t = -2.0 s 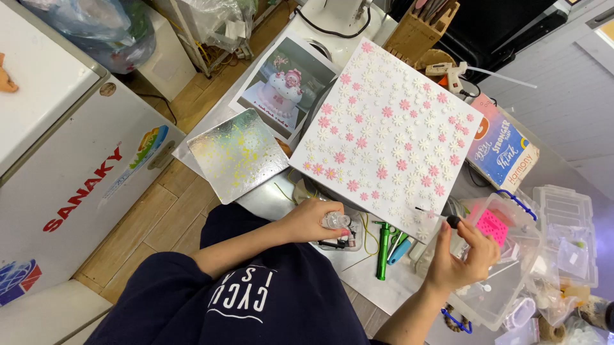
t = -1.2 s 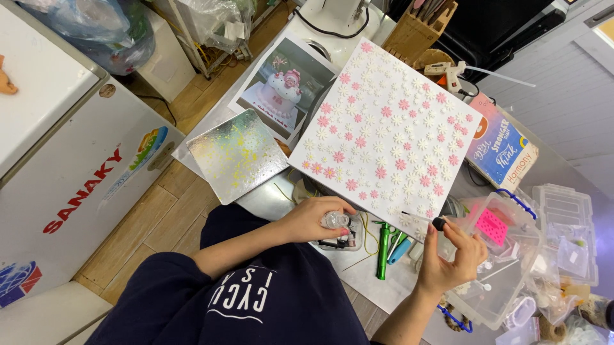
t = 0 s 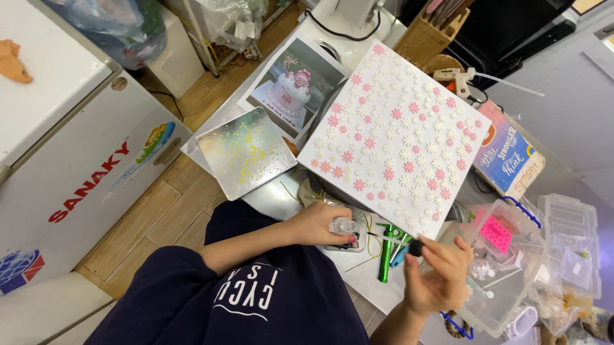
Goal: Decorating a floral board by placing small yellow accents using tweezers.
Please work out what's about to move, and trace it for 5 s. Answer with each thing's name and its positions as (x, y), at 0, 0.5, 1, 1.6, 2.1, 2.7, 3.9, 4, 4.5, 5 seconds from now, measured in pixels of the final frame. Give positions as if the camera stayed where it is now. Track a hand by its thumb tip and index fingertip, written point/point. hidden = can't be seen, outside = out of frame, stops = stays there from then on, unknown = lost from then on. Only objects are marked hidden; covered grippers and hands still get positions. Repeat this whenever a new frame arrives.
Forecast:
small clear glue bottle: (342, 226) (271, 298) (223, 324) (190, 341) (263, 259) (416, 290) (353, 276) stops
black bottle cap with brush: (413, 246) outside outside hidden (357, 317) (413, 285) (368, 282) (362, 282) stops
square silver board with yellow dots: (247, 153) (247, 153) (247, 153) (247, 153) (247, 153) (247, 153) (242, 142) (231, 141) (218, 132) (256, 154)
metal tweezers: hidden hidden hidden hidden hidden hidden hidden (347, 230) (325, 185) (332, 191)
left hand: (352, 242)/(345, 227) (345, 261)/(337, 240) (316, 269)/(321, 247) (313, 273)/(321, 254) (304, 233)/(300, 223) (218, 173)/(208, 166) (199, 145)/(206, 140) (185, 145)/(195, 142) (145, 130)/(166, 126) (180, 148)/(203, 137)
right hand: (406, 249)/(428, 251) (344, 254)/(343, 239) (319, 273)/(317, 257) (308, 277)/(310, 258) (297, 219)/(312, 229) (398, 283)/(407, 289) (374, 237)/(377, 233) (344, 236)/(347, 233) (329, 202)/(329, 198) (326, 214)/(326, 200)

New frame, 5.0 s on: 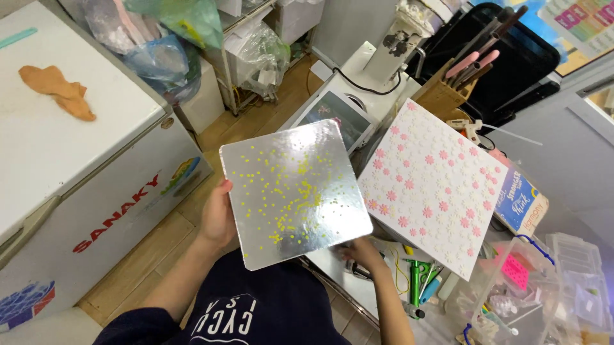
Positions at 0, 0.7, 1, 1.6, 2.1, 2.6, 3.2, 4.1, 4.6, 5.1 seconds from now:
square silver board with yellow dots: (296, 193) (319, 215) (324, 217) (322, 222) (313, 225) stops
metal tweezers: (349, 230) (370, 244) (385, 255) (372, 248) (370, 246) (366, 246) (362, 240) stops
left hand: (228, 184)/(248, 174) (249, 198)/(265, 184) (253, 198)/(269, 185) (255, 197)/(270, 185) (246, 200)/(262, 187) stops
right hand: (342, 252)/(342, 238) (425, 296)/(418, 267) (399, 265)/(397, 253) (385, 257)/(386, 245) (385, 253)/(387, 243) (380, 252)/(381, 241) (376, 248)/(377, 236) (373, 246)/(373, 235) (370, 246)/(370, 234) (375, 247)/(376, 234)

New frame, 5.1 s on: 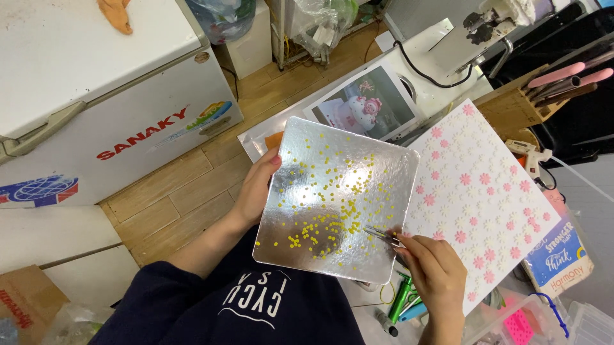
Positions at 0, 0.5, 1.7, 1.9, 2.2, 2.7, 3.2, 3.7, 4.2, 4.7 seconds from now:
square silver board with yellow dots: (338, 199) (338, 200) (308, 188) (308, 187) (309, 186) (308, 186) (308, 188) (308, 188) (318, 190) (323, 194)
metal tweezers: (386, 235) (386, 234) (413, 187) (413, 186) (420, 186) (414, 187) (414, 188) (414, 188) (402, 212) (398, 214)
left hand: (277, 159)/(295, 147) (277, 159)/(297, 148) (248, 156)/(267, 139) (248, 156)/(267, 143) (249, 154)/(269, 144) (247, 155)/(267, 143) (248, 156)/(268, 143) (248, 157)/(267, 143) (259, 158)/(278, 148) (263, 159)/(281, 147)
right hand: (398, 248)/(405, 235) (397, 248)/(404, 236) (423, 195)/(426, 192) (423, 195)/(425, 191) (431, 195)/(434, 191) (425, 194)/(427, 190) (425, 195)/(427, 191) (425, 195)/(427, 191) (413, 220)/(418, 212) (411, 224)/(414, 216)

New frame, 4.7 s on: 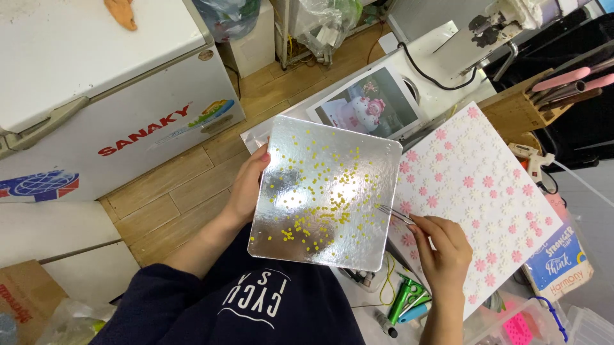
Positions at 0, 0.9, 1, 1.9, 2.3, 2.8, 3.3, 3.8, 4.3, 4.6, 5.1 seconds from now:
square silver board with yellow dots: (325, 194) (320, 190) (312, 186) (305, 181) (305, 181) (310, 183) (312, 186) (313, 186) (316, 188) (309, 183) (307, 180)
metal tweezers: (400, 215) (410, 210) (414, 201) (405, 195) (401, 193) (392, 209) (386, 205) (390, 203) (389, 202) (419, 201) (410, 199)
left hand: (266, 157)/(284, 146) (262, 156)/(281, 147) (254, 153)/(272, 139) (243, 149)/(263, 140) (244, 151)/(263, 143) (248, 152)/(267, 138) (251, 154)/(271, 144) (251, 154)/(272, 142) (254, 154)/(273, 143) (247, 152)/(266, 138) (245, 149)/(266, 138)
right hand: (413, 225)/(417, 217) (420, 218)/(425, 211) (426, 211)/(430, 205) (415, 205)/(418, 198) (412, 204)/(415, 197) (401, 217)/(405, 208) (396, 216)/(398, 208) (401, 213)/(404, 204) (400, 212)/(403, 203) (431, 213)/(437, 208) (419, 211)/(423, 203)

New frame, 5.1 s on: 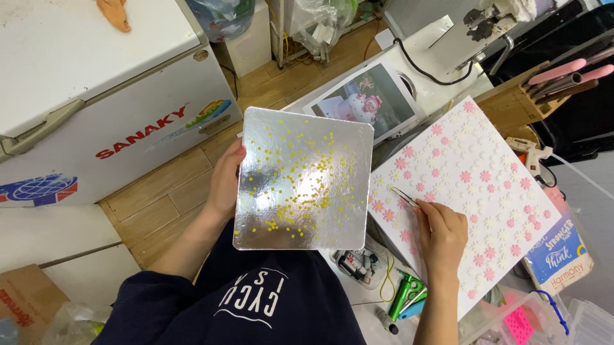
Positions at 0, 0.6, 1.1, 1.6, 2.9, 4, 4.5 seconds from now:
metal tweezers: (408, 197) (407, 198) (407, 198) (410, 199) (389, 217) (414, 204) (416, 204)
right hand: (417, 209)/(421, 201) (417, 208)/(421, 202) (416, 209)/(421, 203) (421, 210)/(426, 205) (397, 225)/(401, 217) (422, 215)/(427, 208) (425, 216)/(429, 208)

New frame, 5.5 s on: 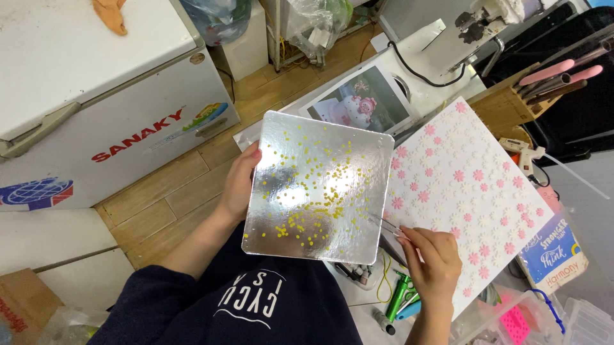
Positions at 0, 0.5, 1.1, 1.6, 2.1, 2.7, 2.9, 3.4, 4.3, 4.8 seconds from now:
metal tweezers: (393, 228) (389, 223) (414, 213) (414, 213) (413, 213) (420, 217) (395, 222) (393, 214) (407, 228) (383, 231)
right hand: (401, 237)/(406, 228) (398, 234)/(402, 225) (424, 225)/(429, 218) (424, 225)/(429, 218) (424, 224)/(427, 216) (430, 226)/(432, 220) (401, 226)/(404, 214) (399, 222)/(407, 219) (412, 239)/(420, 231) (390, 242)/(396, 237)

